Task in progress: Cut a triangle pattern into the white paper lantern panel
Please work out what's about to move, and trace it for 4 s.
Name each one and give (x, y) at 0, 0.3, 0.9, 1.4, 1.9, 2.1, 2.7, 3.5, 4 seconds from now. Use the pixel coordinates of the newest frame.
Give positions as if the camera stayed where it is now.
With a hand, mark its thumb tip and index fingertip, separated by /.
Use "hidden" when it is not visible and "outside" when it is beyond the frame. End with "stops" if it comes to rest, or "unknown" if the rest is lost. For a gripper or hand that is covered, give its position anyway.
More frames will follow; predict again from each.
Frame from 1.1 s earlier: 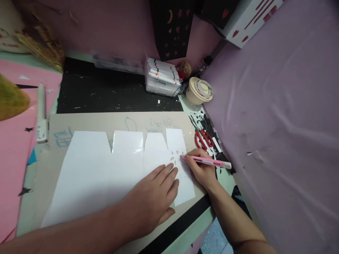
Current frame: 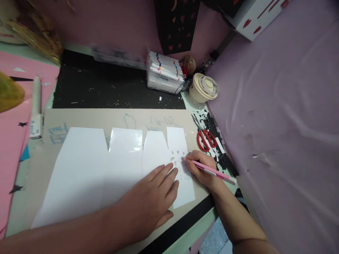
pink craft knife: (208, 169) (209, 170) (208, 165) (208, 166) (209, 168) (209, 169) (221, 167) (204, 172) (201, 176)
right hand: (187, 161)/(188, 164) (188, 161)/(188, 165) (187, 158)/(187, 160) (187, 159)/(186, 160) (187, 161)/(188, 163) (188, 161)/(189, 164) (197, 156)/(196, 159) (185, 159)/(186, 165) (184, 162)/(185, 166)

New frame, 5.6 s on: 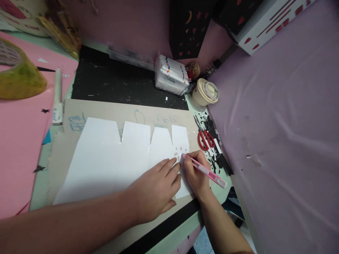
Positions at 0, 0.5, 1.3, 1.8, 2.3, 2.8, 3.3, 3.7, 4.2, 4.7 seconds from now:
pink craft knife: (203, 169) (203, 172) (203, 169) (204, 171) (203, 170) (203, 170) (203, 172) (214, 153) (209, 152) (207, 154)
right hand: (187, 156)/(188, 161) (187, 159)/(189, 164) (187, 156)/(188, 161) (187, 158)/(189, 163) (187, 156)/(188, 161) (187, 156)/(188, 162) (186, 159)/(188, 165) (195, 150)/(196, 149) (191, 155)/(195, 155) (188, 156)/(193, 156)

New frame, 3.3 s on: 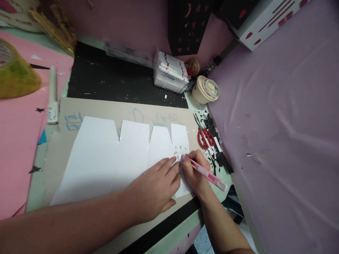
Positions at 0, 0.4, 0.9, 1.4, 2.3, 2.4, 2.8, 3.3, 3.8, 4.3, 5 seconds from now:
pink craft knife: (203, 171) (214, 151) (209, 151) (207, 152) (207, 151) (208, 151) (208, 150) (207, 152) stops
right hand: (186, 158)/(187, 163) (195, 149)/(196, 148) (190, 154)/(195, 154) (188, 154)/(192, 155) (188, 153)/(194, 155) (189, 153)/(194, 154) (189, 151)/(196, 154) (189, 153)/(193, 155) (188, 154)/(192, 155) (189, 151)/(196, 154) (188, 155)/(193, 156)

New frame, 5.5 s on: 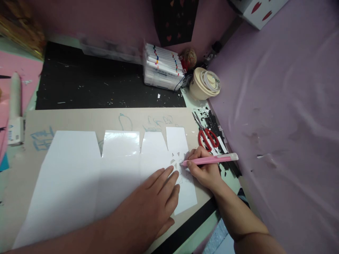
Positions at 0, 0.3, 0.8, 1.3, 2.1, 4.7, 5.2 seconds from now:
pink craft knife: (209, 160) (210, 158) (212, 161) (211, 162) (199, 167) stops
right hand: (186, 162)/(194, 164) (188, 159)/(196, 163) (189, 160)/(196, 163) (188, 162)/(194, 162) (183, 162)/(185, 160) (193, 164)/(189, 158) (194, 166)/(191, 161)

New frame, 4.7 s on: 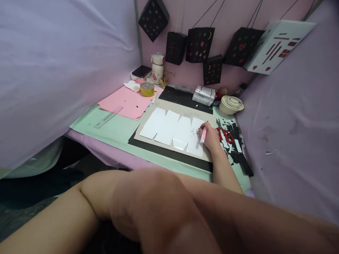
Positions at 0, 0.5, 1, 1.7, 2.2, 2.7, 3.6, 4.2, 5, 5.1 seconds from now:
pink craft knife: (203, 135) (204, 135) (204, 135) (213, 132) (215, 131) (219, 122) (209, 123) (213, 123) (210, 124) (210, 125)
white paper lantern panel: (173, 130) (173, 130) (173, 130) (171, 129) (165, 125) (163, 122) stops
right hand: (201, 130)/(200, 129) (201, 130)/(201, 130) (201, 130)/(201, 130) (210, 124)/(210, 125) (213, 122)/(213, 122) (205, 117)/(203, 118) (199, 124)/(198, 123) (201, 123)/(204, 124) (198, 126)/(201, 127) (198, 127)/(201, 127)

